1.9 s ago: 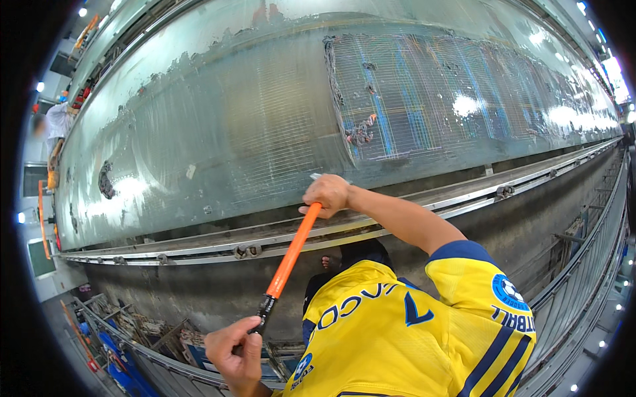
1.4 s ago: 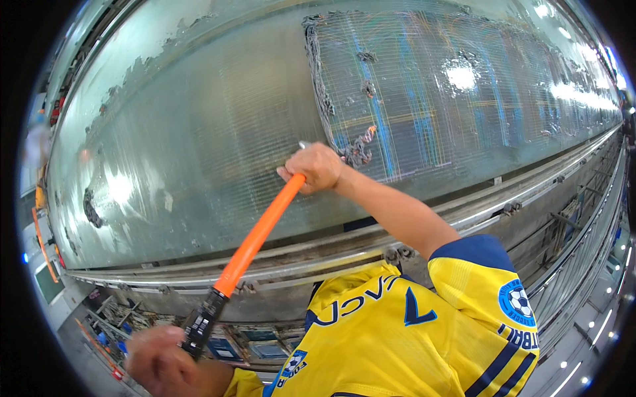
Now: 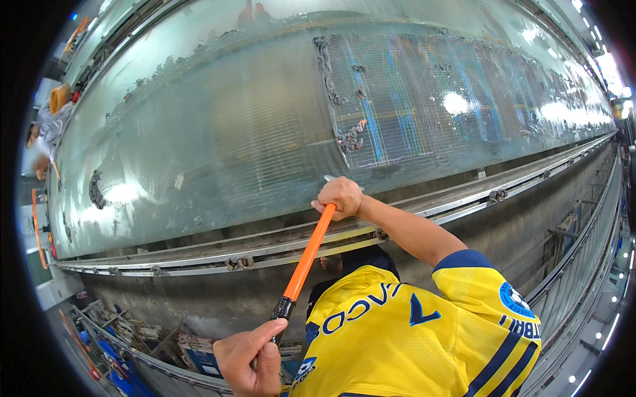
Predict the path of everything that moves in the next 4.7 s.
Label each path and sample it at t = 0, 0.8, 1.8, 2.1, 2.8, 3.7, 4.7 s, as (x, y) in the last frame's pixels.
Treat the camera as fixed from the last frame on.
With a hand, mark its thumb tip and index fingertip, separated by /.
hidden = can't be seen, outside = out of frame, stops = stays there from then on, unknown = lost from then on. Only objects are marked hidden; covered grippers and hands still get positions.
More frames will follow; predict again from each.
orange long-handled scraper: (308, 256) (271, 52) (312, 224) (264, 125) (243, 157) (297, 158) (287, 226)
left hand: (268, 337)/(268, 318) (222, 56)/(221, 47) (268, 299)/(276, 279) (135, 106)/(146, 102) (168, 202)/(184, 193) (201, 147)/(199, 187) (220, 301)/(235, 293)
right hand: (313, 204)/(331, 203) (290, 40)/(288, 40) (317, 182)/(335, 184) (296, 116)/(310, 121) (267, 127)/(274, 124) (313, 145)/(332, 151) (305, 186)/(318, 179)

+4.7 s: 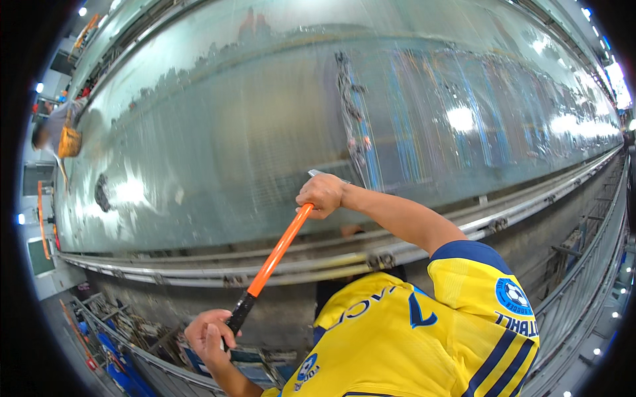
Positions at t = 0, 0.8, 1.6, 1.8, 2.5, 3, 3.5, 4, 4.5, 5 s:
orange long-handled scraper: (277, 253) (280, 155) (265, 218) (300, 273) (289, 140) (285, 72) (314, 285) (330, 233) (283, 81) (258, 226)
left hand: (210, 323)/(225, 315) (159, 145)/(168, 151) (193, 279)/(199, 272) (253, 341)/(251, 332) (182, 140)/(194, 149) (232, 69)/(238, 83) (281, 361)/(274, 352) (285, 325)/(287, 318) (218, 63)/(215, 61) (186, 286)/(195, 280)
right hand: (300, 210)/(314, 203) (306, 139)/(322, 143) (286, 177)/(300, 175) (316, 220)/(332, 218) (318, 132)/(335, 140) (309, 58)/(308, 57) (326, 229)/(341, 226) (335, 191)/(352, 194) (315, 75)/(316, 75) (285, 180)/(287, 179)

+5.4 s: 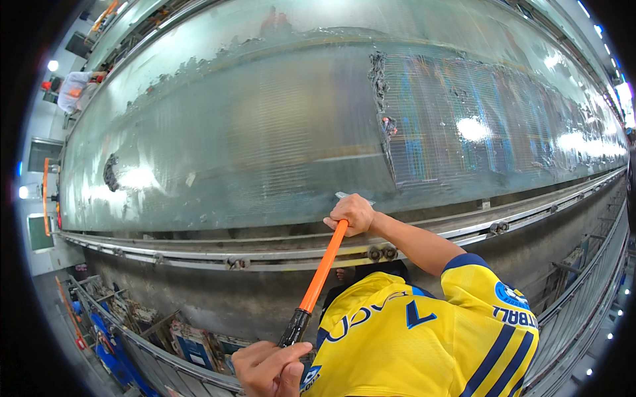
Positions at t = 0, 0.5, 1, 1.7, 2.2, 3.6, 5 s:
orange long-handled scraper: (324, 268) (322, 115) (270, 173) (253, 168) (236, 139) (263, 130) (349, 262)
crumpled gray strip of peeled film: (379, 87) (379, 87) (379, 87) (379, 87) (381, 80) (467, 151) (464, 123)
left hand: (298, 353)/(302, 343) (298, 74)/(302, 101) (226, 225)/(222, 214) (279, 231)/(267, 222) (253, 196)/(240, 191) (281, 188)/(266, 184) (319, 330)/(319, 312)
right hand: (326, 220)/(346, 219) (330, 108)/(347, 113) (291, 143)/(287, 136) (482, 163)/(498, 157) (367, 79)/(362, 65) (482, 150)/(479, 139) (351, 211)/(370, 213)

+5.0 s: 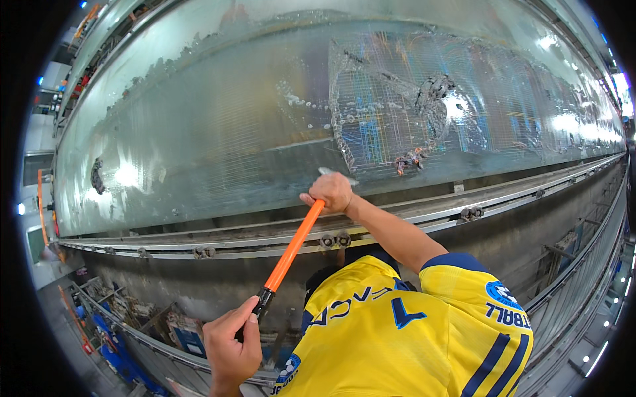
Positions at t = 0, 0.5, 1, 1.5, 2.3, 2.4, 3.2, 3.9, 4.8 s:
orange long-handled scraper: (291, 251) (242, 91) (261, 227) (297, 229) (288, 32) (276, 50) (303, 237) (267, 36) (359, 140)
left hand: (251, 317)/(251, 300) (183, 91)/(190, 79) (211, 287)/(209, 271) (251, 299)/(256, 284) outside (211, 29)/(219, 25) (255, 308)/(261, 289) (208, 12)/(219, 8) (415, 230)/(422, 229)
right hand: (302, 198)/(323, 200) (283, 73)/(292, 79) (287, 191)/(301, 184) (309, 186)/(327, 187) (294, 28)/(292, 27) (295, 40)/(290, 38) (316, 193)/(336, 197) (289, 39)/(291, 40) (371, 176)/(368, 169)

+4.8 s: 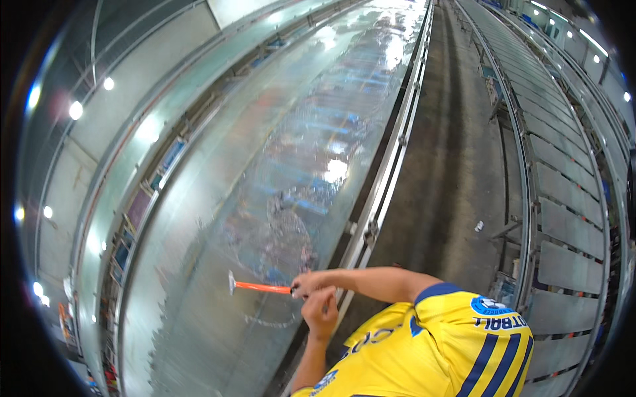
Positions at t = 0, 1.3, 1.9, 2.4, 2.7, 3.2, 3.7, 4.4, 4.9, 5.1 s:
orange long-handled scraper: (266, 288) (423, 86) (396, 84) (398, 110) (411, 115) (419, 114) (409, 114) (407, 111) (350, 116) (370, 108)
left hand: (328, 295)/(329, 290) (303, 151)/(292, 149) (348, 106)/(340, 100) (319, 133)/(310, 127) (407, 119)/(404, 116) (404, 120)/(398, 128) (393, 118)/(389, 125) (390, 116)/(387, 123) (327, 124)/(324, 127) (351, 116)/(349, 122)
right hand: (291, 296)/(292, 292) (437, 104)/(441, 107) (417, 96)/(421, 96) (436, 99)/(426, 94) (446, 105)/(433, 100) (453, 96)/(443, 99) (444, 96)/(438, 98) (439, 93)/(433, 96) (387, 104)/(377, 103) (408, 92)/(397, 93)

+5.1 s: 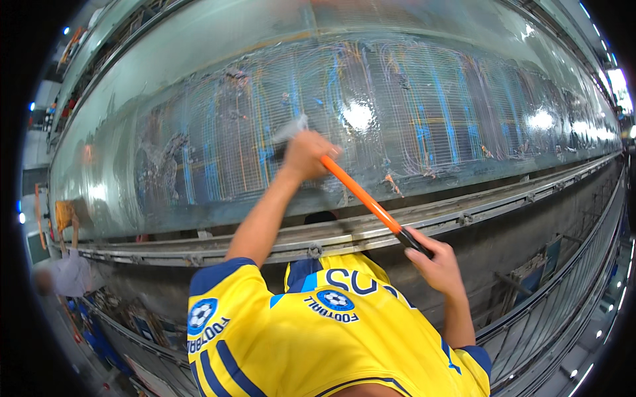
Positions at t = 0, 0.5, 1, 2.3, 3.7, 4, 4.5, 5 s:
orange long-handled scraper: (356, 189) (383, 271) (376, 265) (395, 259) (389, 227) (377, 168) (388, 208) (386, 189)
left hand: (339, 153)/(322, 159) (377, 239)/(357, 239) (368, 229)/(351, 231) (385, 221)/(370, 222) (382, 196)/(369, 195) (364, 146)/(357, 143) (376, 176)/(363, 175) (375, 155)/(362, 157)
right hand: (408, 257)/(409, 230) (420, 331)/(424, 311) (412, 329)/(415, 306) (429, 316)/(432, 297) (421, 291)/(424, 273) (412, 236)/(414, 216) (418, 272)/(421, 255) (417, 252)/(421, 235)

